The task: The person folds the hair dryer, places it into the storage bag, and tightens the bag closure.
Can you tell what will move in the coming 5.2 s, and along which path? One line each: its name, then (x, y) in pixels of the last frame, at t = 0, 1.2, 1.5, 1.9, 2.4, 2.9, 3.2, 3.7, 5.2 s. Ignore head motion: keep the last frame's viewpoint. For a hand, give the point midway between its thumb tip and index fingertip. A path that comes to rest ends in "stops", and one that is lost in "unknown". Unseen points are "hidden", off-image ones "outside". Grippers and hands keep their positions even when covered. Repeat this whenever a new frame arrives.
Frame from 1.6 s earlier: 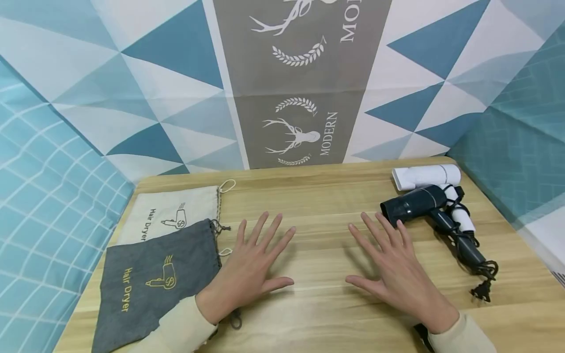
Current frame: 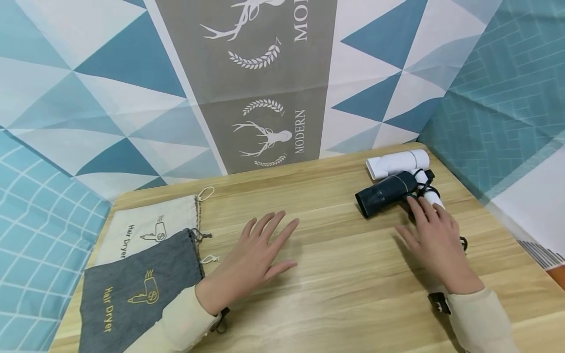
dark teal hair dryer: (399, 192) (405, 198) (405, 198) (405, 198) (405, 198) (408, 196) (397, 200) (396, 200) (373, 205)
left hand: (291, 243) (336, 228) (347, 220) (364, 212) (376, 206) (390, 190) (386, 189) (381, 193) (375, 188)
right hand: (399, 214) (425, 230) (425, 229) (424, 227) (426, 226) (423, 229) (421, 227) (419, 228) (402, 230)

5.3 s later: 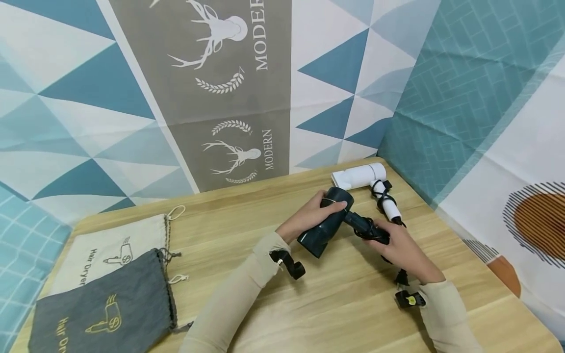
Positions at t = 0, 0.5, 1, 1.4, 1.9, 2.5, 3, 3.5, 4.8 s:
dark teal hair dryer: (335, 217) (317, 216) (296, 225) (271, 244) (263, 257) (255, 286) (256, 294) (259, 295) (237, 242)
left hand: (335, 199) (317, 195) (293, 203) (268, 223) (257, 235) (251, 260) (253, 267) (257, 270) (230, 214)
right hand: (362, 236) (363, 230) (344, 237) (322, 257) (315, 265) (302, 287) (303, 297) (302, 302) (288, 244)

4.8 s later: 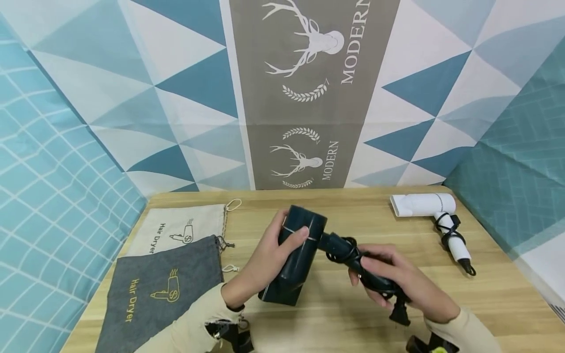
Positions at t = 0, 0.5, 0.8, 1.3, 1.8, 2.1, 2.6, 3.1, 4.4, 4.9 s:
dark teal hair dryer: (303, 250) (303, 225) (301, 226) (291, 222) (286, 220) (286, 221) (286, 222) (286, 220) (278, 230) (279, 231)
left hand: (300, 221) (299, 195) (297, 196) (283, 190) (276, 186) (272, 185) (270, 186) (270, 182) (251, 187) (249, 188)
right hand: (353, 264) (354, 239) (355, 242) (347, 236) (342, 223) (343, 221) (347, 221) (338, 212) (316, 219) (316, 220)

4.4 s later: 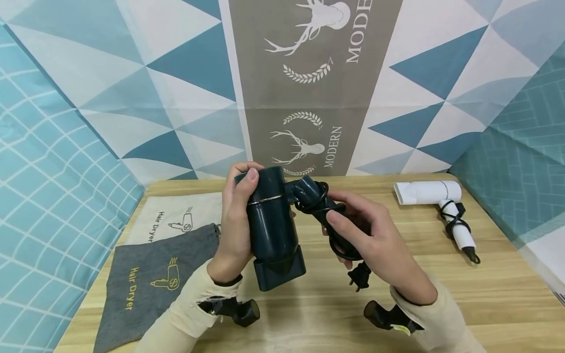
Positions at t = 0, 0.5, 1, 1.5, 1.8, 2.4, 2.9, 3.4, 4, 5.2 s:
dark teal hair dryer: (279, 218) (280, 219) (283, 220) (281, 220) (264, 212) (277, 213) (277, 213) (268, 208) (259, 202) (261, 216)
left hand: (250, 172) (248, 173) (243, 176) (240, 180) (212, 174) (232, 172) (246, 165) (234, 161) (201, 166) (217, 277)
right hand: (320, 207) (319, 207) (313, 208) (299, 215) (303, 210) (315, 252) (323, 252) (312, 238) (302, 219) (308, 210)

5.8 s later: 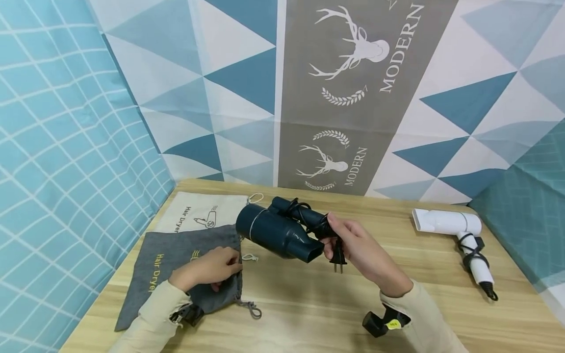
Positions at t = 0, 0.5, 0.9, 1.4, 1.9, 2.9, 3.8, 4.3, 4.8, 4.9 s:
dark teal hair dryer: (279, 228) (278, 229) (279, 229) (275, 226) (265, 255) (264, 277) (280, 258) (297, 244) stops
gray drawstring storage bag: (185, 269) (187, 270) (197, 267) (206, 265) (200, 265) (208, 273) (233, 262) (256, 247) (275, 235) (274, 234)
left hand: (232, 273) (224, 260) (215, 242) (214, 223) (221, 218) (232, 229) (253, 242) (280, 214) (292, 213) (291, 216)
right hand: (320, 228) (318, 229) (316, 229) (313, 229) (297, 252) (287, 273) (301, 243) (308, 230) (310, 229) (307, 235)

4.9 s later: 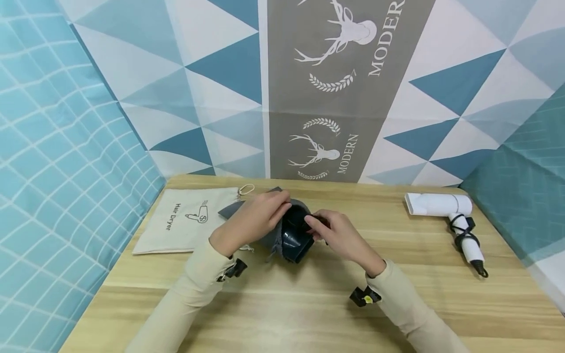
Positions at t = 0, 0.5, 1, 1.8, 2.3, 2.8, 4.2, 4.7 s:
dark teal hair dryer: (295, 234) (301, 249) (328, 260) (351, 268) (347, 275) (361, 273) (356, 273) (351, 296)
gray drawstring storage bag: (267, 227) (272, 222) (297, 231) (334, 229) (335, 237) (350, 234) (352, 239) (354, 249)
left hand: (284, 207) (296, 217) (314, 239) (354, 248) (359, 251) (360, 256) (366, 253) (369, 279)
right hand: (301, 225) (314, 258) (348, 270) (359, 277) (357, 279) (366, 278) (355, 281) (360, 278)

